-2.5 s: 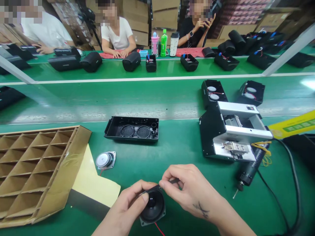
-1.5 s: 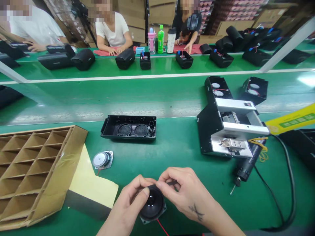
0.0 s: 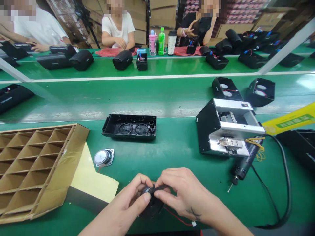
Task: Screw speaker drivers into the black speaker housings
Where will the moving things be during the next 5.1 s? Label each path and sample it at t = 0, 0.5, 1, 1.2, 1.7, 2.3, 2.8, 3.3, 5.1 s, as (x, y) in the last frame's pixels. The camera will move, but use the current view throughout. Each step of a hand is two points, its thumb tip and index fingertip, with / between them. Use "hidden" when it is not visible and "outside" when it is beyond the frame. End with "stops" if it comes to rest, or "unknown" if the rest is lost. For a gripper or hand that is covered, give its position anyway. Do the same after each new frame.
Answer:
round speaker driver with red wire: (151, 202) (153, 208) (154, 208) (154, 208) (153, 206) (155, 207) (155, 206) (156, 204) (144, 196)
thin black foam strip: (157, 189) (154, 185) (160, 188) (159, 187) (161, 187) (164, 190) (164, 189) (164, 191) (150, 179)
left hand: (150, 191)/(153, 196) (154, 190)/(159, 205) (153, 192)/(164, 195) (153, 189)/(163, 194) (151, 186)/(159, 195) (155, 189)/(163, 196) (154, 187)/(161, 196) (157, 186)/(159, 196) (142, 183)/(154, 180)
right hand: (156, 194)/(158, 194) (157, 181)/(163, 185) (163, 185)/(167, 193) (162, 185)/(164, 192) (167, 183)/(171, 192) (172, 187)/(176, 199) (169, 187)/(172, 197) (169, 189)/(171, 202) (154, 175)/(158, 181)

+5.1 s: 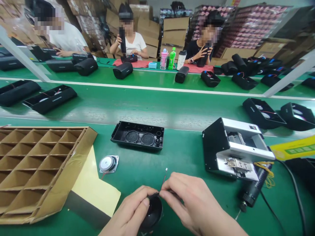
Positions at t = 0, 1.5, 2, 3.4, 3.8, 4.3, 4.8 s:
round speaker driver with red wire: (151, 212) (153, 212) (154, 212) (153, 216) (154, 215) (153, 212) (157, 210)
left hand: (149, 197)/(160, 196) (154, 194)/(158, 201) (155, 193)/(157, 202) (151, 201)/(160, 200) (153, 199)/(159, 205) (158, 199)/(157, 206) (158, 197)/(157, 206)
right hand: (162, 190)/(165, 197) (165, 197)/(165, 206) (163, 201)/(164, 202) (162, 193)/(167, 199) (163, 193)/(167, 202) (165, 195)/(166, 205) (167, 197)/(164, 190)

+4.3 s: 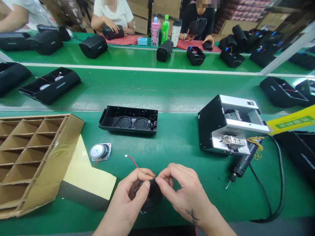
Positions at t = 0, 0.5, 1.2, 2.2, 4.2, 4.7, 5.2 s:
round speaker driver with red wire: (100, 152) (100, 152) (100, 152) (100, 152) (100, 152) (101, 156) (135, 122)
black speaker housing: (129, 121) (129, 121) (129, 121) (129, 121) (137, 140) (140, 134) (140, 134)
left hand: (153, 180)/(153, 187) (153, 179)/(153, 187) (153, 180)/(152, 187) (153, 186)/(152, 193) unknown
right hand: (160, 177)/(162, 185) (163, 178)/(160, 172) (167, 179)/(166, 188) (165, 182)/(163, 188) (149, 148)/(148, 146) (103, 157)/(89, 158) (133, 127)/(126, 113)

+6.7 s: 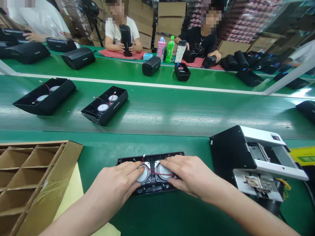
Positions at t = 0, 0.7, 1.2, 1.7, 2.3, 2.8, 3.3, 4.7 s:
round speaker driver with red wire: (142, 173) (142, 173) (142, 173) (147, 175) (194, 230) stops
round speaker driver with red wire: (164, 170) (164, 171) (165, 171) (214, 225) stops
black speaker housing: (153, 174) (153, 174) (153, 174) (162, 178) (161, 195) (186, 220) (205, 234) (205, 234)
black electric screwdriver with yellow bands: hidden hidden hidden (310, 215) (278, 202) outside hidden hidden
left hand: (137, 177)/(144, 171) (140, 177)/(143, 173) (139, 176)/(143, 172) (147, 190)/(155, 171) (160, 196)/(177, 187) (180, 227)/(206, 216) outside/(210, 219) (195, 215)/(203, 201)
right hand: (169, 178)/(161, 165) (168, 178)/(161, 165) (168, 178)/(160, 165) (200, 182)/(190, 169) (277, 183)/(274, 189) unknown

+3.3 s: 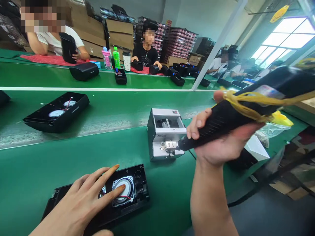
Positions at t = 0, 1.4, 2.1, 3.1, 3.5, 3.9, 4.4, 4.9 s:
black electric screwdriver with yellow bands: (246, 109) (192, 140) (153, 136) (142, 142) (139, 145) (233, 125) (217, 127) (171, 161)
left hand: (111, 216)/(124, 187) (123, 194)/(130, 178) (125, 194)/(130, 178) (124, 192)/(132, 180) (123, 191)/(134, 176) (116, 197)/(128, 178) (104, 211)/(125, 192) (115, 226)/(128, 199)
right hand: (267, 110)/(214, 101) (259, 117)/(178, 116) (166, 140)/(143, 152) (155, 153)/(131, 154) (152, 157)/(129, 162) (277, 136)/(204, 112) (248, 135)/(194, 118) (201, 152)/(184, 123)

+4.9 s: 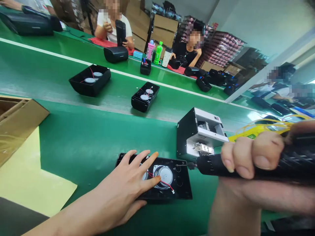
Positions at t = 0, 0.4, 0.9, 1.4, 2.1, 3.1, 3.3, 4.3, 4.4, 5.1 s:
black electric screwdriver with yellow bands: (266, 161) (211, 136) (202, 135) (202, 137) (247, 144) (314, 149) (309, 155) (234, 132) (229, 133) (232, 134)
left hand: (146, 199)/(160, 181) (146, 200)/(160, 179) (146, 200)/(160, 178) (147, 197)/(160, 176) (146, 199)/(161, 180) (137, 177)/(143, 167) (135, 179)/(146, 167) (144, 179)/(151, 167) (144, 180)/(151, 168) (144, 180)/(153, 170)

